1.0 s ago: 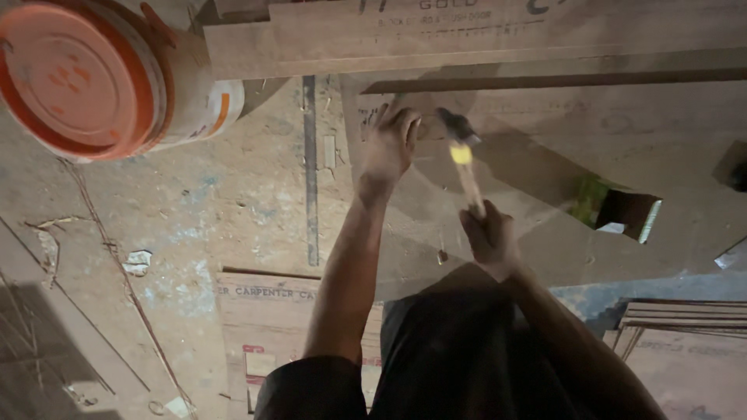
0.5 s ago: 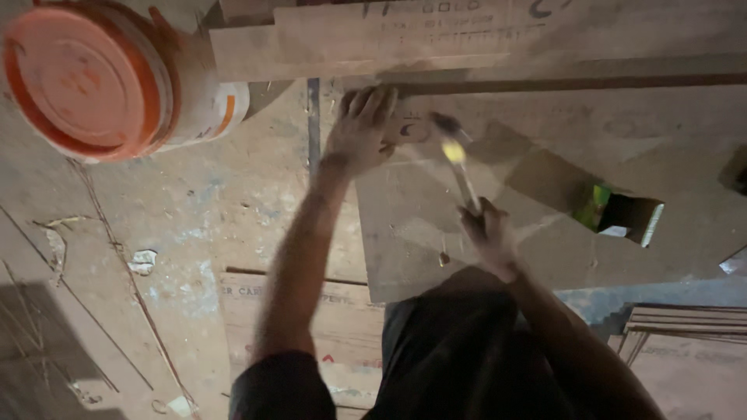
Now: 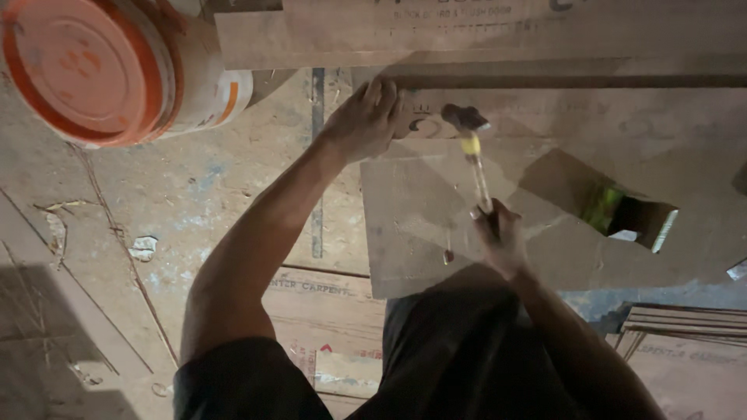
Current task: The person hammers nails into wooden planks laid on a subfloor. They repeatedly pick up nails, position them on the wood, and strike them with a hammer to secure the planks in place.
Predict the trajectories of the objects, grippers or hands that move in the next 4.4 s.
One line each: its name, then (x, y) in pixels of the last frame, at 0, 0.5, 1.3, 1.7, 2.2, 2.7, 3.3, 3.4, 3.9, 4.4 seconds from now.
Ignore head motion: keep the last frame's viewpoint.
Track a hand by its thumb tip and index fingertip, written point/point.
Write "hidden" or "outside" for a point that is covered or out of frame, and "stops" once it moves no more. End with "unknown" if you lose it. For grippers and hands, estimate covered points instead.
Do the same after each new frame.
hammer with wooden handle and yellow band: (474, 161) (476, 164) (525, 131) (501, 115) (499, 172) (497, 225) (504, 242) (504, 242) (522, 248) (522, 251)
left hand: (388, 128)/(393, 89) (386, 121)/(397, 90) (382, 120)/(397, 84) (394, 118)/(414, 91) (403, 136)/(408, 86) (480, 137)/(484, 117) (538, 169)/(533, 166) (537, 174)/(533, 170) (576, 200)/(589, 182) (458, 165)/(456, 155)
right hand: (476, 213)/(480, 215) (479, 218)/(482, 221) (508, 191)/(516, 179) (495, 182)/(509, 163) (514, 213)/(526, 215) (524, 263)/(535, 266) (532, 272)/(529, 251) (532, 268)/(533, 245) (541, 276)/(543, 269) (531, 288)/(535, 290)

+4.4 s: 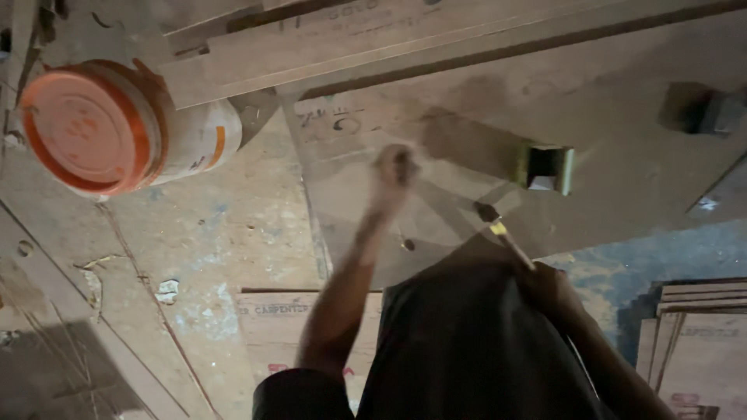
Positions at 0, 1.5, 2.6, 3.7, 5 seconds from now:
hammer with wooden handle and yellow band: (507, 238) (615, 201) (456, 131) (473, 150) (483, 185)
left hand: (413, 161)/(409, 152) (366, 109)/(360, 89) (353, 100)/(342, 84) (364, 92)/(345, 65) (398, 106)/(352, 65)
right hand: (521, 273)/(527, 275) (515, 221)/(508, 221) (509, 185)/(519, 179) (485, 195)/(495, 200) (500, 228)/(510, 223)

